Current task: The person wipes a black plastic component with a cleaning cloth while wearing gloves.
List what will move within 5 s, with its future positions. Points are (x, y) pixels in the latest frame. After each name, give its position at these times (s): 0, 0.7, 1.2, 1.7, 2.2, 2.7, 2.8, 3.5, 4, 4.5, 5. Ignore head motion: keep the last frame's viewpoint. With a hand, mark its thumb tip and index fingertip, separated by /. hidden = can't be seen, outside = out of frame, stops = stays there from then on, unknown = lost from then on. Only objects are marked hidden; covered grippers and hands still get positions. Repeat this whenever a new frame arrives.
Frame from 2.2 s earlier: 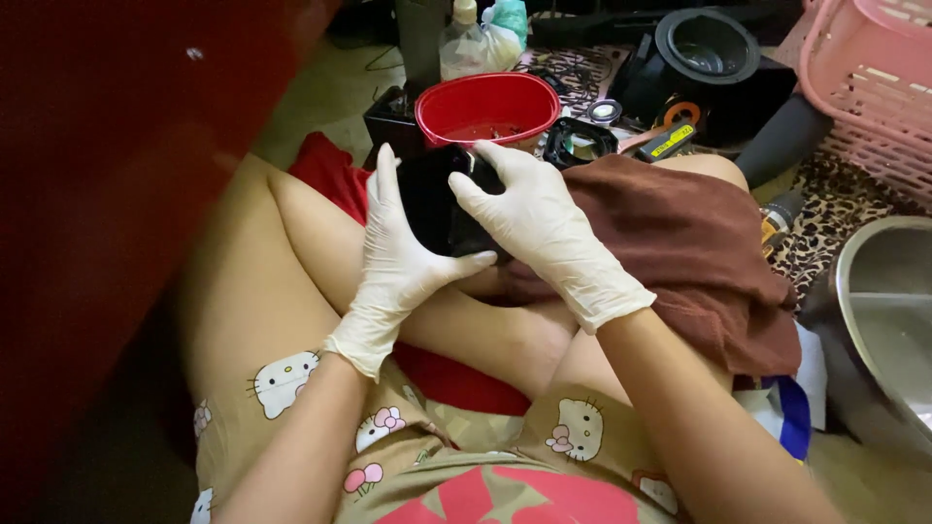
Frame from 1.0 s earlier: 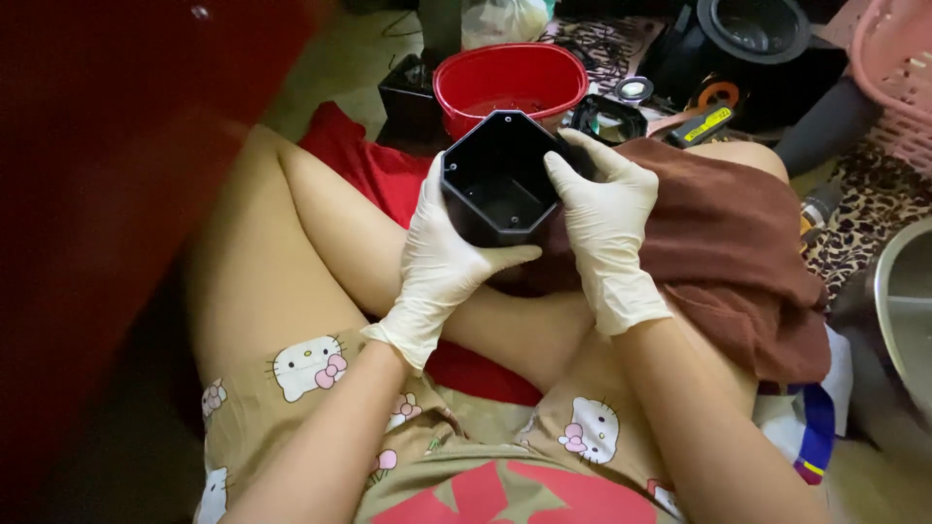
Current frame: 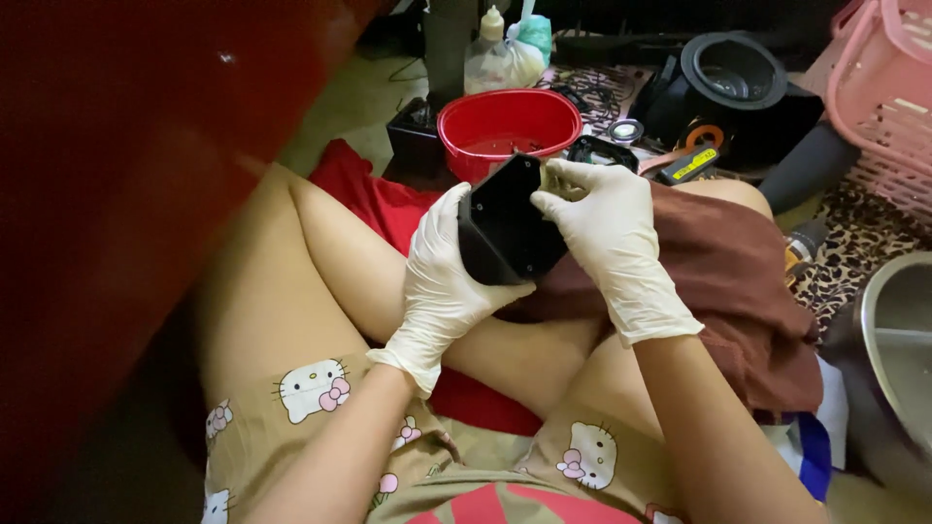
black plastic housing: (511, 220) (523, 238) (520, 233) (525, 232) (528, 233) (527, 233) (528, 233) (517, 258) (517, 250) stops
small tan and dark cleaning pad: (552, 180) (567, 184) (563, 188) (564, 199) (566, 148) (556, 159) (552, 161) (522, 178) (500, 190) (499, 178) (503, 185)
left hand: (534, 289)/(470, 187) (539, 300)/(489, 194) (531, 299)/(480, 184) (528, 299)/(477, 184) (530, 300)/(484, 191) (529, 300)/(486, 191) (529, 301)/(486, 188) (529, 297)/(494, 189) (523, 300)/(481, 189) (543, 307)/(479, 181) (545, 308)/(484, 183)
right hand: (534, 203)/(545, 168) (552, 189)/(558, 171) (539, 195)/(552, 168) (560, 207)/(553, 178) (554, 164)/(567, 131) (544, 174)/(548, 143) (546, 177)/(551, 148) (491, 222)/(481, 198) (504, 197)/(499, 175) stops

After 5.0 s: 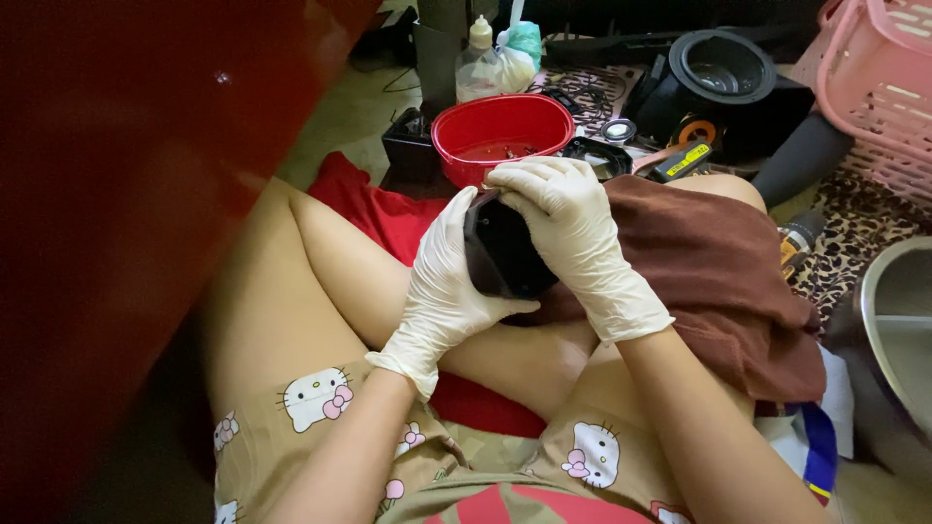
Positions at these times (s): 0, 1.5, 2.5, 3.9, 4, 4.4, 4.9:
black plastic housing: (507, 246) (505, 248) (490, 203) (490, 198) (488, 197) (481, 198) (474, 195)
small tan and dark cleaning pad: (492, 189) hidden (460, 236) (464, 248) (465, 247) (458, 241) (470, 240)
left hand: (540, 308)/(473, 189) (539, 304)/(470, 196) (497, 254)/(448, 198) (509, 266)/(445, 200) (508, 265)/(446, 201) (503, 251)/(437, 199) (490, 248)/(432, 197)
right hand: (494, 196)/(488, 174) (491, 203)/(482, 180) (455, 237)/(463, 215) (456, 252)/(462, 232) (458, 249)/(463, 231) (451, 265)/(463, 239) (458, 260)/(469, 235)

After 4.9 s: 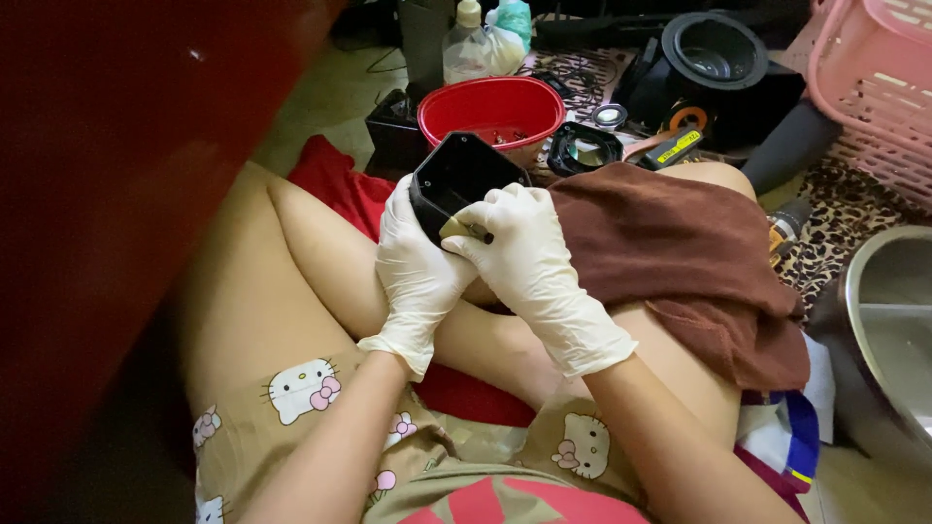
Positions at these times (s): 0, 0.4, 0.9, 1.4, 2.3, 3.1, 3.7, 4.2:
black plastic housing: (463, 182) (465, 181) (469, 188) (474, 189) (462, 188) (470, 206) (482, 211) (479, 210)
small tan and dark cleaning pad: (459, 229) (461, 233) (449, 228) (452, 234) (464, 214) (512, 231) (529, 230) (515, 245)
left hand: (479, 238)/(420, 183) (469, 240)/(419, 182) (478, 232)/(425, 182) (466, 237)/(423, 183) (492, 244)/(424, 184) (516, 262)/(419, 195) stops
right hand: (446, 249)/(458, 224) (448, 252)/(459, 228) (432, 243)/(452, 223) (435, 249)/(453, 227) (443, 227)/(459, 203) (500, 216)/(526, 230) (521, 214)/(544, 235) (499, 230)/(526, 249)

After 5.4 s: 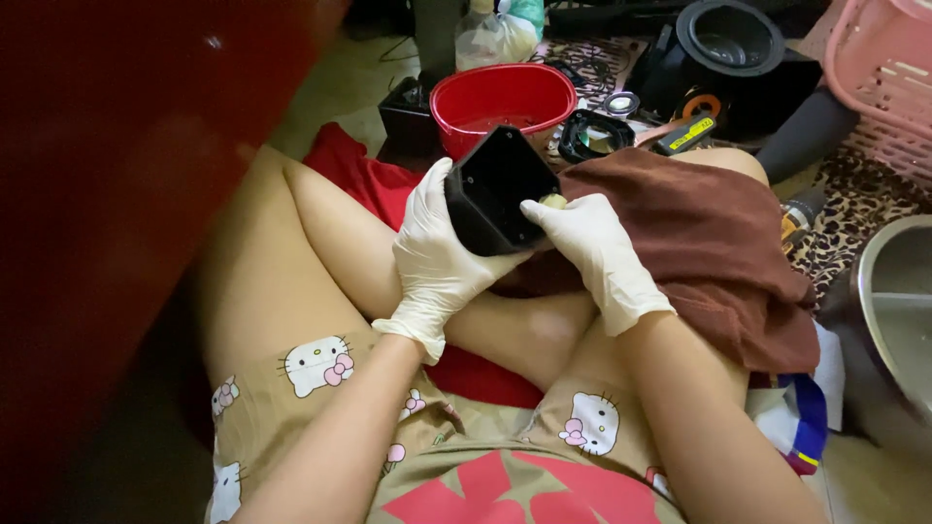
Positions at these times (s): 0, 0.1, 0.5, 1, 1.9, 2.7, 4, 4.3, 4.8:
black plastic housing: (499, 191) (500, 190) (496, 186) (498, 189) (526, 220) (518, 218) (533, 228) (517, 240) (499, 223)
small tan and dark cleaning pad: (552, 202) (552, 203) (537, 210) (566, 189) hidden (545, 182) hidden hidden hidden
left hand: (537, 253)/(451, 166) (536, 251)/(451, 165) (529, 241)/(447, 162) (528, 247)/(451, 166) (547, 288)/(487, 183) (510, 279)/(493, 192) (548, 247)/(502, 154) (505, 223)/(496, 169) (453, 187)/(465, 177)
right hand: (523, 208)/(550, 227) (523, 210)/(552, 228) (511, 220)/(525, 245) (537, 193)/(560, 210) (544, 143)/(542, 147) (540, 167)/(539, 183) (547, 168)/(568, 117) (527, 173)/(521, 160) (540, 148)/(528, 152)

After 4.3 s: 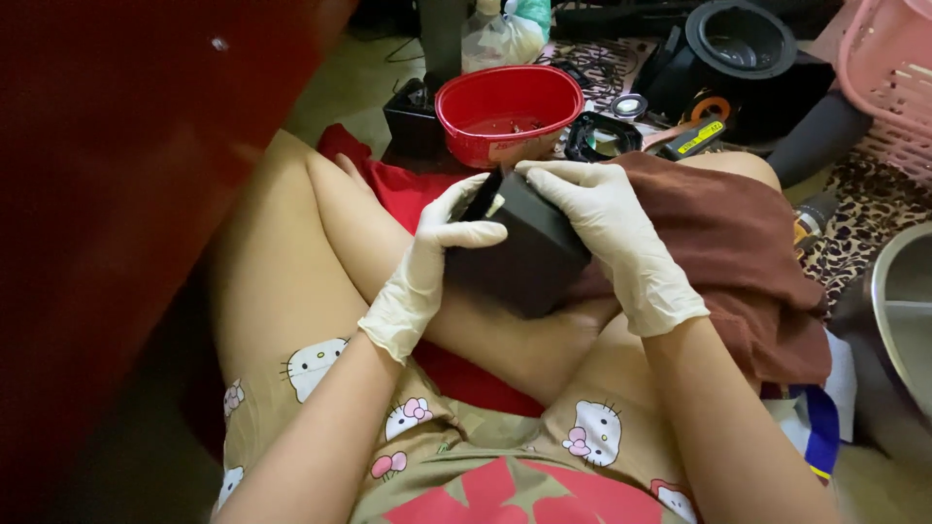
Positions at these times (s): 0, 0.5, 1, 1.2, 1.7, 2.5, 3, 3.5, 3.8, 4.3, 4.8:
black plastic housing: (517, 245) (499, 227) (456, 193) (459, 192) (454, 182) (458, 191) (472, 208) (466, 194) (448, 175) (429, 168) (453, 159)
small tan and dark cleaning pad: hidden hidden hidden hidden hidden hidden (523, 232) (571, 149) (554, 172) (556, 195) (563, 179)
left hand: (504, 228)/(496, 173) (453, 191)/(465, 181) (403, 184)/(432, 168) (407, 178)/(439, 165) (397, 170)/(411, 160) (401, 153)/(364, 172) (413, 160)/(362, 165) (405, 146)/(430, 165) (380, 138)/(402, 148) (360, 137)/(367, 125) (475, 212)/(435, 91)
right hand: (527, 177)/(521, 163) (538, 152)/(527, 156) (464, 221)/(504, 134) (471, 217)/(511, 136) (471, 210)/(497, 151) (502, 237)/(503, 194) (537, 240)/(526, 218) (586, 154)/(587, 133) (579, 179)/(573, 162) (559, 192)/(547, 186) (587, 182)/(575, 174)

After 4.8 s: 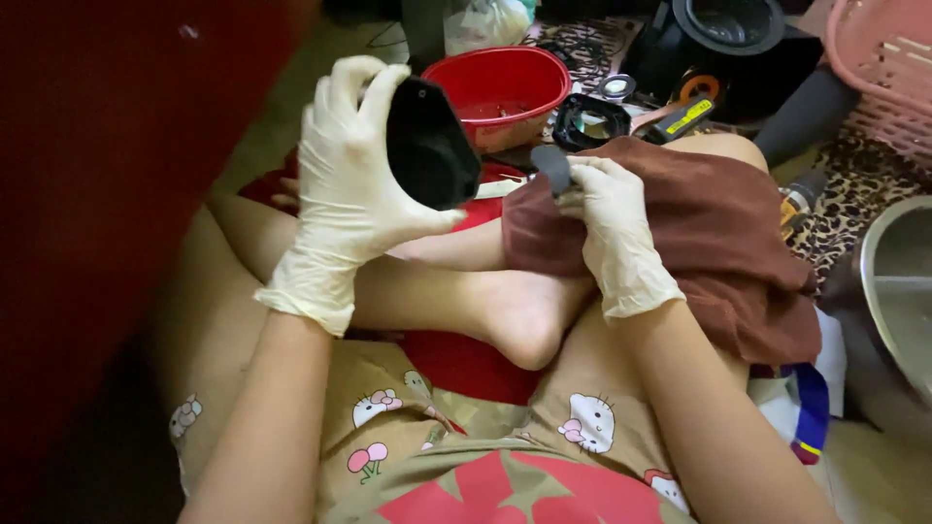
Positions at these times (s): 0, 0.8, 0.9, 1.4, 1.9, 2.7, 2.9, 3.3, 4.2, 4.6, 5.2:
black plastic housing: (428, 146) (475, 213) (475, 213) (451, 218) (461, 224) (447, 222) (453, 215) (464, 214) (463, 211) (472, 207) (464, 215)
small tan and dark cleaning pad: (550, 166) (496, 167) (493, 180) (445, 208) hidden hidden hidden hidden hidden hidden hidden
left hand: (456, 202)/(408, 72) (515, 207)/(460, 92) (409, 90)/(432, 94) (409, 153)/(442, 150) (372, 162)/(429, 144) (383, 149)/(447, 151) (386, 150)/(448, 152) (384, 149)/(442, 147) (407, 150)/(438, 153) stops
right hand: (576, 169)/(563, 161) (523, 186)/(517, 159) (519, 191)/(512, 169) (469, 224)/(467, 205) (467, 230)/(449, 219) (450, 235)/(441, 228) (449, 236)/(442, 230) (452, 237)/(451, 234) (400, 285)/(428, 286) (410, 311)/(452, 288) (420, 299)/(449, 289)

